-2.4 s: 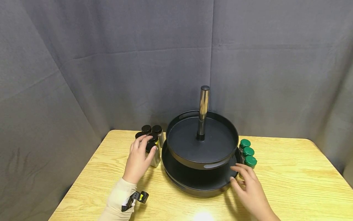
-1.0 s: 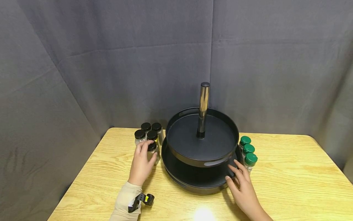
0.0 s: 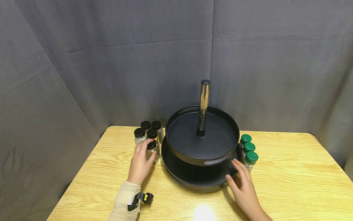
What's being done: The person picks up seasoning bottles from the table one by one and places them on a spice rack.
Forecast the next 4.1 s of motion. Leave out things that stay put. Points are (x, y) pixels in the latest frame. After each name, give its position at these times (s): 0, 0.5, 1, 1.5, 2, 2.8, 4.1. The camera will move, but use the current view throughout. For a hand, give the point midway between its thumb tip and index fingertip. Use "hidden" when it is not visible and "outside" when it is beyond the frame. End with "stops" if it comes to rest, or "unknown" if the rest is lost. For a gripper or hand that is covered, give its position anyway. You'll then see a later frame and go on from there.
beige spice jar with black lid: (153, 152) (153, 152) (153, 153) (153, 152) (153, 150) (154, 145) (158, 119)
left hand: (157, 144) (157, 144) (156, 144) (154, 144) (154, 142) (155, 138) (160, 113)

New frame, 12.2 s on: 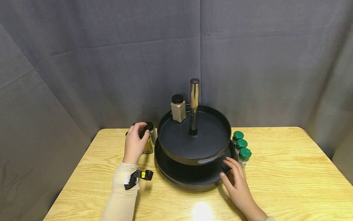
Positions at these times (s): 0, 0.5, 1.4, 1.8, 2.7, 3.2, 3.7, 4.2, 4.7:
left hand: (150, 127) (150, 131) (152, 133) (152, 135) (149, 136) (150, 138) (149, 139) (148, 143) (148, 144)

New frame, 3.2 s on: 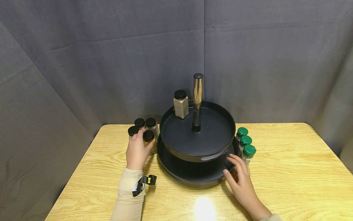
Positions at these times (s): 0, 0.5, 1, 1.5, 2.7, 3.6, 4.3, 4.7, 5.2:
yellow spice jar with black lid: (150, 142) (150, 143) (150, 144) (149, 145) (150, 146) (147, 142) (145, 137) (145, 133) (144, 129)
left hand: (152, 134) (151, 135) (150, 139) (151, 140) (152, 142) (149, 138) (148, 134) (148, 129) (148, 126)

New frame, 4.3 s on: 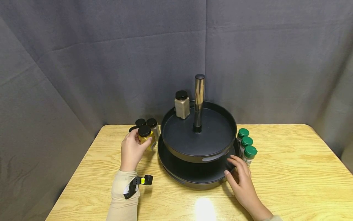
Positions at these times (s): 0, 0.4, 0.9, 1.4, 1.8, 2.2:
yellow spice jar with black lid: (147, 138) (146, 134) (146, 130) (146, 123) (149, 116) (156, 112)
left hand: (149, 134) (149, 130) (149, 126) (149, 120) (151, 113) (158, 110)

